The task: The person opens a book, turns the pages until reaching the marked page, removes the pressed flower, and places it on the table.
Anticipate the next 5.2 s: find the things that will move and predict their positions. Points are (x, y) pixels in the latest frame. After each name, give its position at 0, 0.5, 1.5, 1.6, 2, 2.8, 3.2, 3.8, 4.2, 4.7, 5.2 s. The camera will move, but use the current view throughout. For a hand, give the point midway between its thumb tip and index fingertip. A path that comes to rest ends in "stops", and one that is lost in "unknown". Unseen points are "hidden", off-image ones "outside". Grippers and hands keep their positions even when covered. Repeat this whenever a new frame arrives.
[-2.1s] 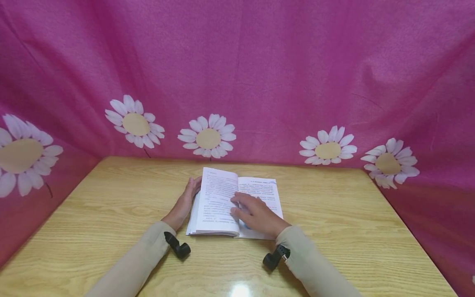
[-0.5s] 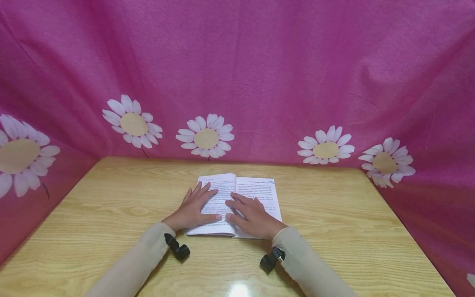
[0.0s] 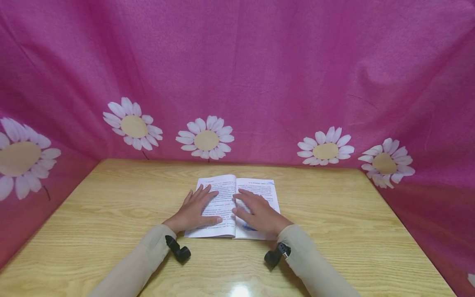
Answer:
right hand: (236, 200) (255, 195) unknown

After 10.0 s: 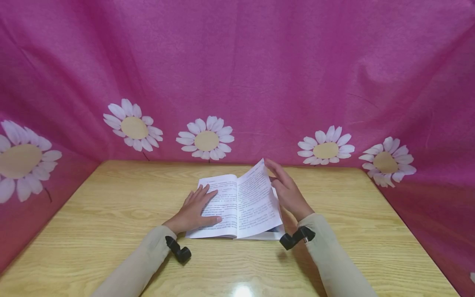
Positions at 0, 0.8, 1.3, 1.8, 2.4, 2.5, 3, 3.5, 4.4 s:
right hand: (270, 169) (246, 195) (235, 203) (230, 210) (258, 200) (264, 204) (273, 204) stops

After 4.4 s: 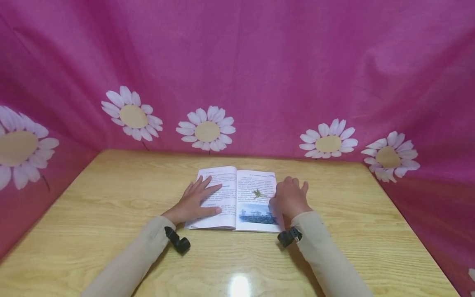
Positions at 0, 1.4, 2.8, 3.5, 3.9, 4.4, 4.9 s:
pressed flower with thin stem: (259, 195) (287, 185) (295, 188) stops
right hand: (276, 198) (303, 191) (305, 190) (292, 182) (283, 187) (277, 192) (276, 193)

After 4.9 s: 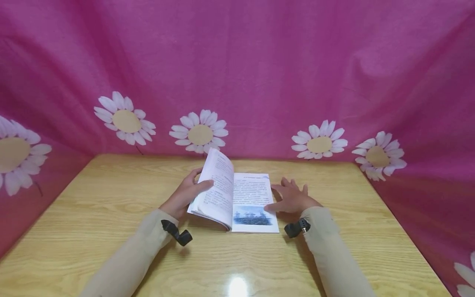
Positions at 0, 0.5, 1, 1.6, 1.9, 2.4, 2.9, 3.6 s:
red paperback book: (233, 199) (242, 199) (252, 200) stops
left hand: (215, 172) (233, 162) (265, 173) (275, 186) (275, 187) (261, 202) (251, 208) (247, 207)
right hand: (270, 194) (270, 194) (277, 189) (289, 183) (288, 182) (264, 192) (250, 206) (247, 204)

